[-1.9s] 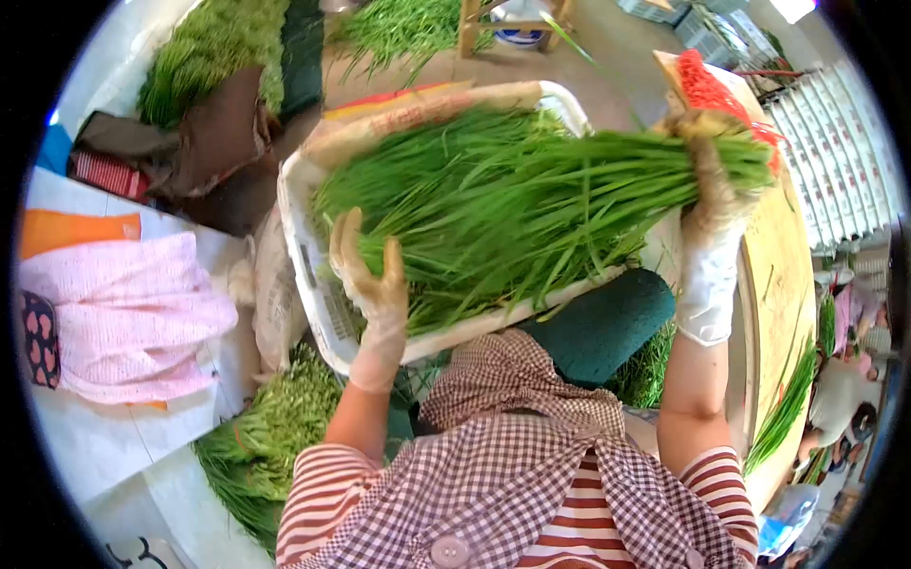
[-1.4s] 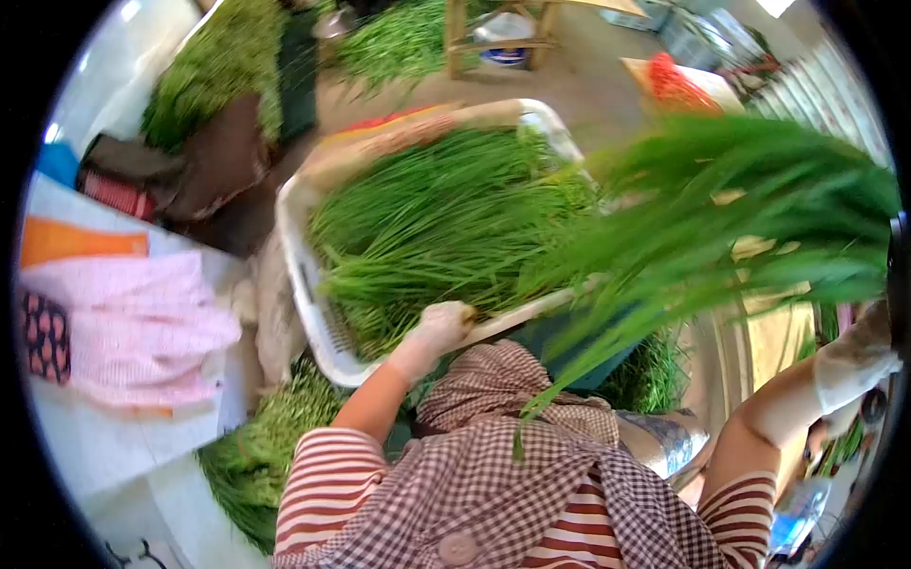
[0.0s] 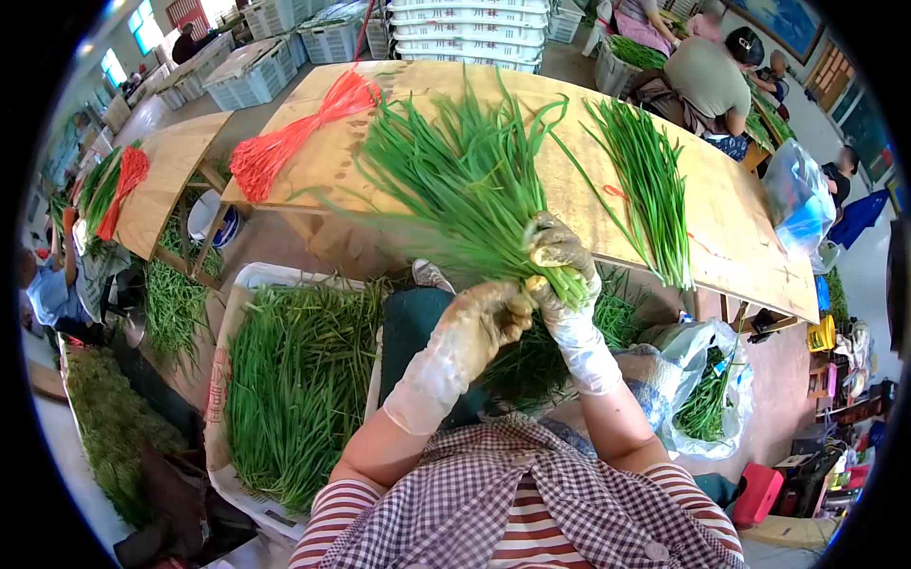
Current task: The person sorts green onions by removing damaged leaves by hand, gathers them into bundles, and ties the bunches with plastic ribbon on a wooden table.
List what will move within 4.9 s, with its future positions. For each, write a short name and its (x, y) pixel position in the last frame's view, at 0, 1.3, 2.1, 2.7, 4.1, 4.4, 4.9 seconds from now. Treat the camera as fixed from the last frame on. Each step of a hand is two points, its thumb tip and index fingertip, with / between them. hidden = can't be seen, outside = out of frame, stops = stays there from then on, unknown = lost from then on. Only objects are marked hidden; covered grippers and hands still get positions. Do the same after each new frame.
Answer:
bunch of green onions: (484, 199) (510, 196) (508, 40) (552, 25) (506, 298) (511, 304) (469, 294)
left hand: (504, 283)/(519, 291) (474, 387)/(459, 355) outside (592, 6)/outside (425, 232)/(443, 256) (434, 236)/(453, 257) (364, 246)/(388, 258)
right hand: (522, 280)/(541, 256) (552, 271)/(573, 261) (709, 294)/(727, 163) (504, 81)/(527, 55) (630, 336)/(628, 328) (588, 340)/(593, 329) (626, 340)/(629, 340)

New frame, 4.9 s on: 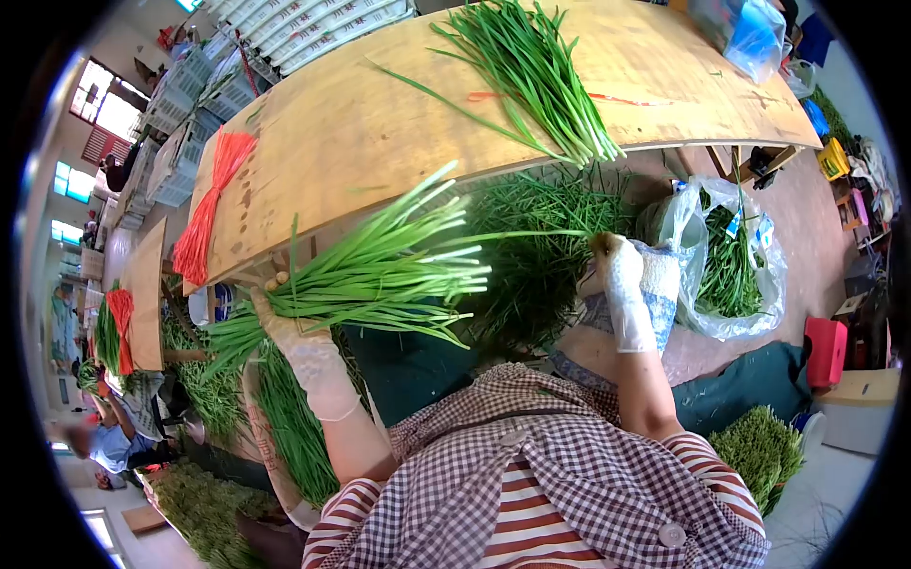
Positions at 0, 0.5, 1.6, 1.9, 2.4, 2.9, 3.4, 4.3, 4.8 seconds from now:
bunch of green onions: (363, 279) (380, 274) (358, 295) (358, 280) (364, 277) (345, 271) (329, 245) (327, 231) (321, 240)
left hand: (252, 287)/(271, 288) (279, 278)/(286, 261) (249, 291)/(264, 293) (256, 290)/(270, 287) (251, 288)/(264, 289) (226, 282)/(237, 261) (227, 279)/(247, 253) (217, 272)/(238, 243) (211, 276)/(233, 245)
right hand: (590, 242)/(596, 241) (485, 282)/(456, 268) (562, 220)/(556, 220) (503, 271)/(501, 241) (474, 280)/(464, 280) (501, 301)/(498, 285) (477, 262)/(477, 244) (433, 284)/(426, 289) (485, 289)/(474, 270)

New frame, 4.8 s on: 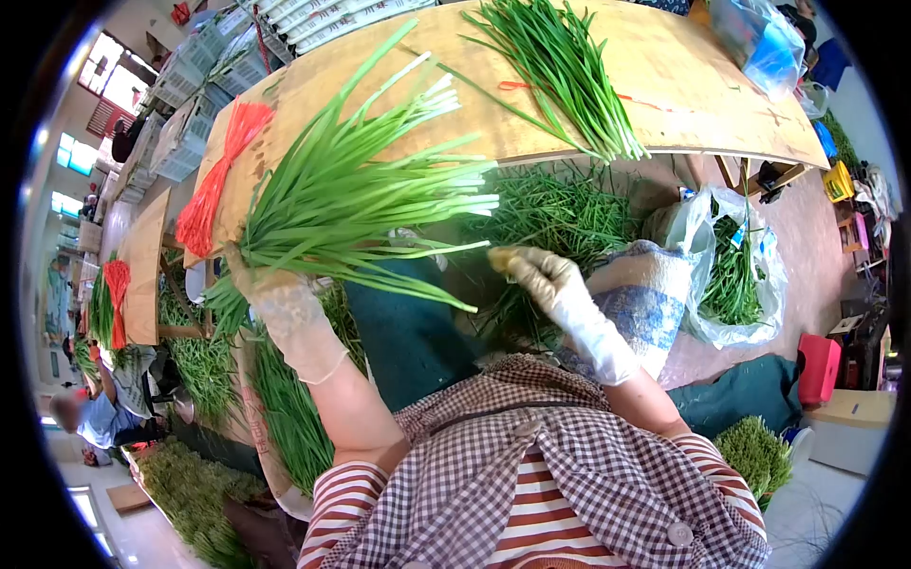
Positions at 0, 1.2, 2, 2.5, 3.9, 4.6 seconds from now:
bunch of green onions: (342, 213) (377, 235) (381, 235) (381, 226) (391, 255) (364, 239)
left hand: (222, 242)/(247, 213) (267, 241)/(282, 219) (266, 244)/(279, 231) (273, 246)/(290, 221) (279, 242)/(297, 240) (256, 258)/(268, 239)
right hand: (511, 273)/(500, 254) (487, 230)/(477, 221) (520, 227)/(500, 203) (506, 229)/(511, 203) (500, 295)/(501, 278) (492, 269)/(488, 242)

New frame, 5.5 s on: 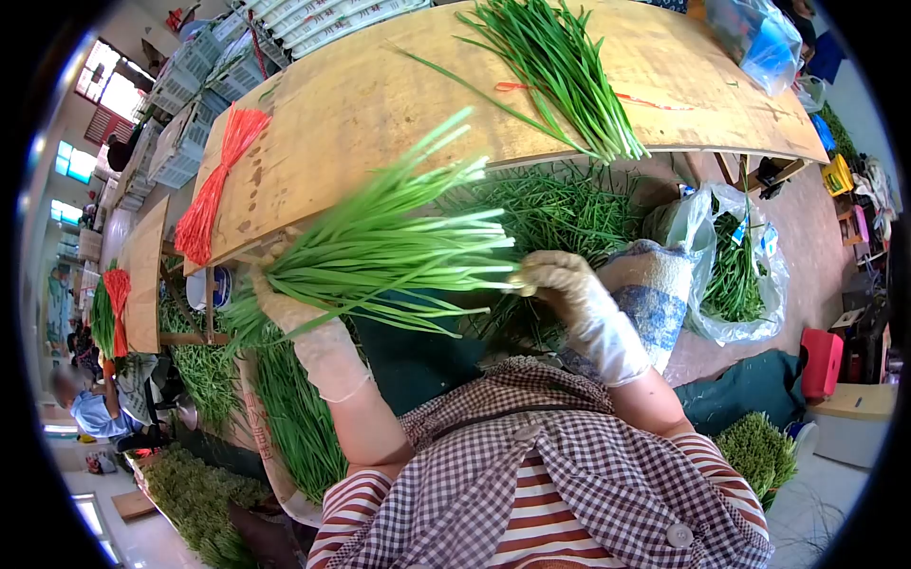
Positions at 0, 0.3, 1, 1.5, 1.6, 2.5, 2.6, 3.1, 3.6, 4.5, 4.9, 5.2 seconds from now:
bunch of green onions: (363, 250) (349, 243) (357, 256) (373, 262) (373, 262) (371, 269) (366, 272) (362, 272) (373, 271) (376, 270) (370, 282) (366, 290)
left hand: (254, 264)/(265, 254) (240, 275)/(251, 253) (240, 274)/(253, 275) (262, 257)/(273, 255) (267, 253)/(278, 253) (258, 259)/(270, 257) (255, 261)/(266, 263) (251, 257)/(265, 258) (255, 257)/(265, 253) (263, 252)/(276, 256) (248, 267)/(264, 270) (239, 270)/(258, 287)
right hand: (528, 268)/(517, 265) (573, 237)/(572, 227) (497, 269)/(492, 250) (480, 238)/(486, 219) (470, 256)/(476, 235) (496, 233)/(493, 205) (489, 237)/(491, 199) (569, 181)/(561, 177) (512, 213)/(517, 196) (506, 223)/(508, 189) (564, 225)/(558, 213) (491, 279)/(484, 267)

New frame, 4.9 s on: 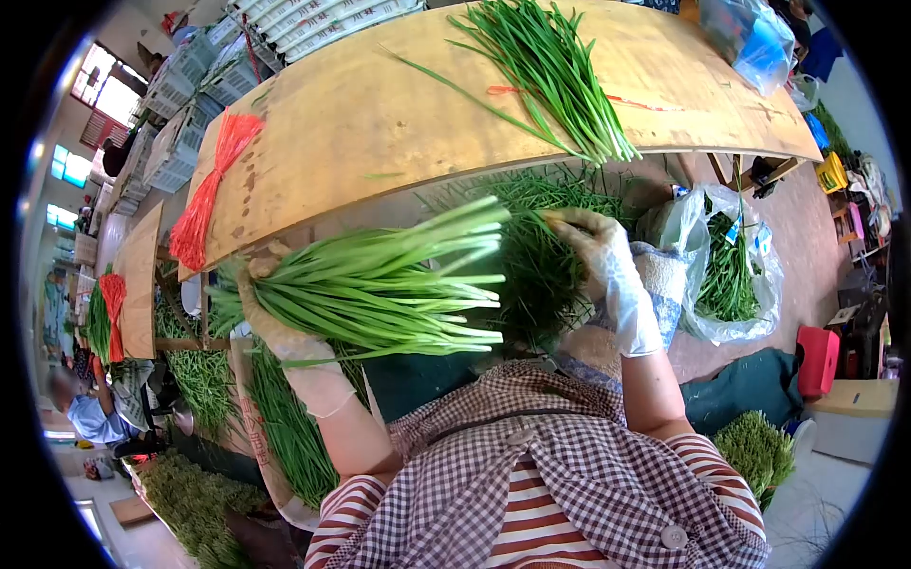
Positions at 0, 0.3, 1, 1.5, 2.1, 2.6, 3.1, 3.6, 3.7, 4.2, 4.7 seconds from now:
bunch of green onions: (363, 287) (358, 295) (333, 318) (338, 315) (332, 321) (338, 320) (341, 314) (342, 306) (347, 306) (368, 285) (373, 288)
left hand: (242, 273)/(258, 276) (232, 276)/(251, 293) (226, 316)/(240, 331) (210, 313)/(232, 319) (203, 323)/(218, 319) (217, 320)/(232, 320) (215, 322)/(230, 319) (219, 275)/(239, 293) (224, 260)/(240, 280) (261, 252)/(274, 259) (278, 241)/(289, 257)
right hand: (555, 228)/(550, 216) (482, 283)/(475, 272) (567, 252)/(569, 243) (461, 325)/(456, 307) (569, 260)/(561, 242) (556, 237)/(544, 219) (484, 320)/(470, 301) (487, 329)/(480, 320) (501, 326)/(495, 311) (543, 223)/(539, 210) (484, 268)/(470, 249)

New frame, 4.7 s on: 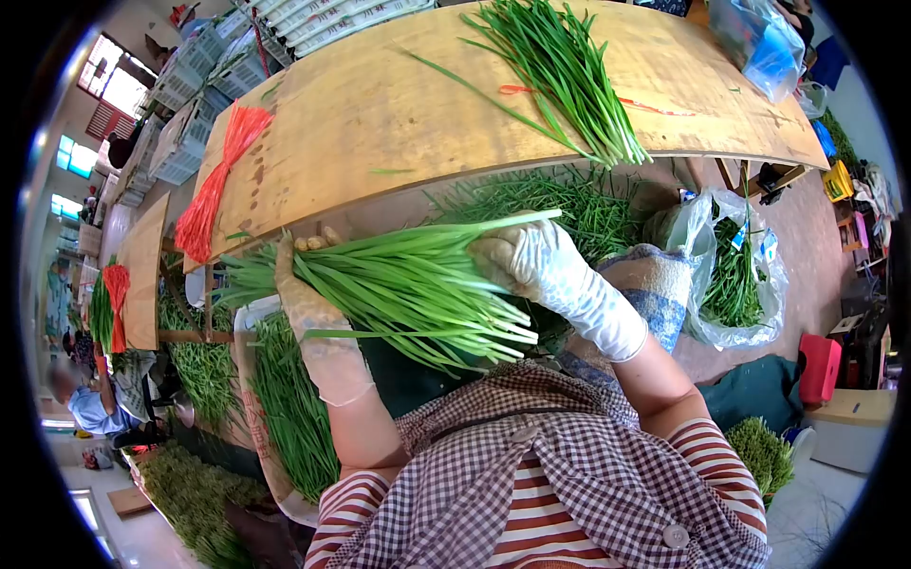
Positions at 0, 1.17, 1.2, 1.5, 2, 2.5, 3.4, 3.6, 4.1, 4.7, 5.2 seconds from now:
bunch of green onions: (382, 284) (376, 283) (376, 282) (358, 278) (358, 284) (357, 308) (365, 299) (347, 258) (338, 243) (355, 237) (346, 244)
left hand: (287, 234)/(298, 251) (264, 242)/(275, 257) (263, 242)/(274, 258) (251, 253)/(267, 259) (254, 266)/(273, 250) (292, 318)/(314, 280) (265, 280)/(277, 273) (226, 267)/(242, 261) (237, 266)/(250, 245) (258, 259)/(268, 254) (239, 263)/(257, 235)
right hand: (495, 267)/(481, 247) (501, 242)/(496, 223) (507, 239)/(501, 222) (535, 253)/(530, 227) (485, 260)/(465, 245) (463, 268)/(456, 257) (463, 279)/(454, 267) (515, 258)/(500, 251) (508, 271)/(503, 249) (472, 269)/(456, 256) (565, 251)/(576, 246)

